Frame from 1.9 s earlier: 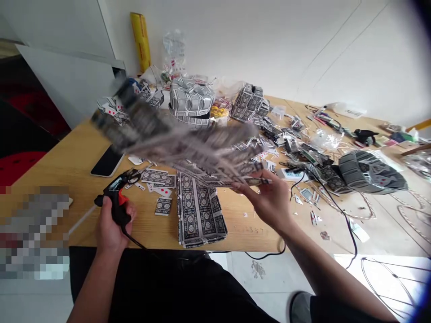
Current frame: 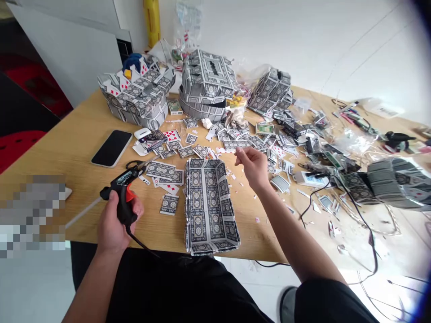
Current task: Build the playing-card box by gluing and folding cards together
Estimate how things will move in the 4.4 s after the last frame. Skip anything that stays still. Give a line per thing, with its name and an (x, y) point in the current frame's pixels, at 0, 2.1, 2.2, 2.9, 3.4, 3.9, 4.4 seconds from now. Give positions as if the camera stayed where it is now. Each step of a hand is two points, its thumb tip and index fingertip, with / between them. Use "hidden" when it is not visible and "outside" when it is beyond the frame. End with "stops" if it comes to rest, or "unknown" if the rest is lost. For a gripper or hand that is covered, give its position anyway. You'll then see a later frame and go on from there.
black hot glue gun: (123, 188) (175, 179) (173, 181) (149, 209) (130, 217) stops
left hand: (114, 190)/(133, 197) (176, 178)/(184, 182) (173, 183)/(183, 185) (151, 218)/(163, 231) (132, 223)/(142, 242) (135, 224)/(143, 244) (138, 225)/(144, 244)
right hand: (237, 146)/(237, 157) (224, 160)/(216, 158) (223, 159)/(215, 159) (225, 165)/(221, 160) (183, 211)/(196, 219) (202, 202)/(220, 218) (208, 201)/(229, 217)

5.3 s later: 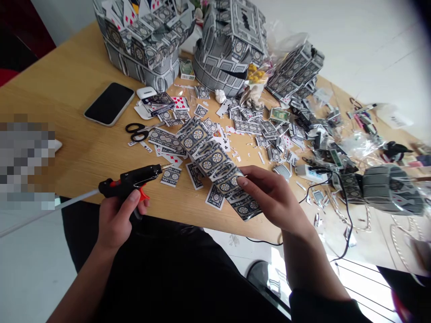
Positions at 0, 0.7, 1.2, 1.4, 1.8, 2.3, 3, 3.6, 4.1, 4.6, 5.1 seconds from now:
black hot glue gun: (130, 184) (122, 179) (122, 179) (123, 179) (125, 179) (128, 180) (129, 178) (145, 162) (158, 166) stops
rectangular playing-card box tray: (219, 169) (227, 151) (231, 153) (232, 152) (235, 149) (229, 153) (228, 143) (233, 139) (223, 145) stops
left hand: (137, 191)/(143, 207) (129, 186)/(139, 193) (129, 186)/(139, 195) (130, 187)/(139, 198) (132, 187)/(141, 194) (135, 189)/(141, 205) (134, 187)/(141, 203) (148, 155)/(145, 182) (161, 162)/(139, 183) (164, 171)/(142, 183) (160, 172)/(138, 187)
right hand: (237, 180)/(228, 176) (252, 174)/(242, 168) (245, 158)/(234, 158) (245, 156)/(236, 158) (244, 158)/(239, 155) (225, 175)/(221, 169) (247, 161)/(242, 155) (234, 163)/(230, 156) (224, 168)/(217, 161) (249, 159)/(246, 156) (178, 185)/(183, 188)

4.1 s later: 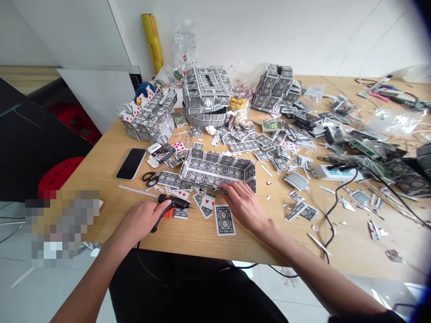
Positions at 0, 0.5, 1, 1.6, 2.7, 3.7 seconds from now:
black hot glue gun: (168, 204) (167, 206) (165, 205) (152, 206) (142, 204) (142, 204)
small cut playing-card piece: (181, 213) (181, 213) (184, 210) (202, 206) (189, 239) (272, 186)
left hand: (169, 201)/(155, 223) (173, 208)/(157, 222) (167, 210)/(153, 227) (148, 215)/(137, 223) (181, 236)/(175, 231) (145, 135)/(150, 125)
right hand: (224, 193)/(217, 188) (238, 182)/(234, 180) (181, 219)/(189, 220) (204, 208)/(208, 223) (190, 238)/(196, 253) (277, 181)/(277, 181)

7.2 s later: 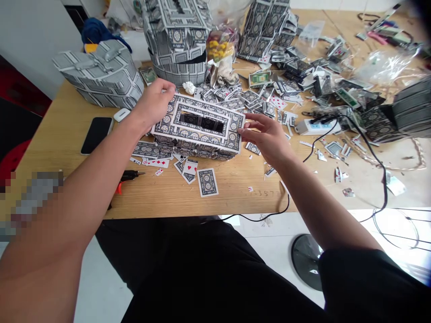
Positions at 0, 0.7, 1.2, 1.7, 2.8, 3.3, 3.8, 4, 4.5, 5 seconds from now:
left hand: (174, 89)/(177, 91) (184, 102)/(181, 103) (196, 90)/(185, 95) (190, 97)/(181, 103) (189, 98)/(177, 102) (190, 100)/(176, 105) (188, 101)/(175, 107) (190, 98)/(178, 102) (186, 101)/(176, 108) (186, 103)/(175, 109)
right hand: (238, 132)/(243, 118) (236, 127)/(241, 121) (236, 116)/(239, 126) (231, 116)/(238, 125) (225, 145)/(227, 110) (201, 116)/(207, 113) (202, 116)/(209, 117) (203, 113)/(210, 115) (203, 112)/(208, 117) (203, 112)/(211, 121)

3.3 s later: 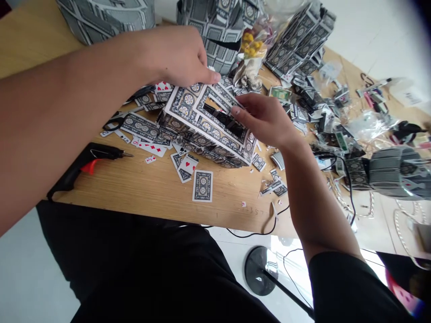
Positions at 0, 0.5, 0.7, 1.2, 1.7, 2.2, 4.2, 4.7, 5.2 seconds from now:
long slotted playing-card lid with flaps: (215, 115) (215, 117) (217, 116) (215, 116) (213, 117) (213, 116) (207, 117) (230, 94) (241, 87)
left hand: (219, 85)/(197, 85) (216, 85)/(196, 86) (220, 83)/(201, 82) (214, 84)/(196, 88) (212, 87)/(193, 89) (209, 89)/(190, 93) (218, 96)/(211, 97) unknown
right hand: (227, 110)/(229, 108) (228, 109)/(230, 113) (231, 107)/(232, 112) (231, 105)/(229, 113) (230, 105)/(230, 119) (230, 107)/(227, 109) (213, 148)/(214, 104) (237, 103)/(231, 92) unknown

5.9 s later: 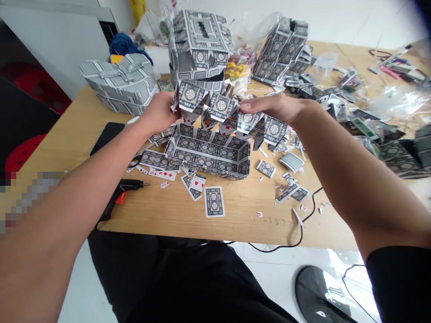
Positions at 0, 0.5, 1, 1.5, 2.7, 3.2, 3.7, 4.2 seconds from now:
long slotted playing-card lid with flaps: (229, 110) (223, 114) (217, 127) (215, 131) (214, 137) (214, 136) (214, 135) (221, 136)
right hand: (235, 108)/(229, 121) (227, 113)/(220, 119) (223, 129)/(216, 125) (218, 132)/(214, 130) (217, 146)/(213, 127) (219, 149)/(213, 124) stops

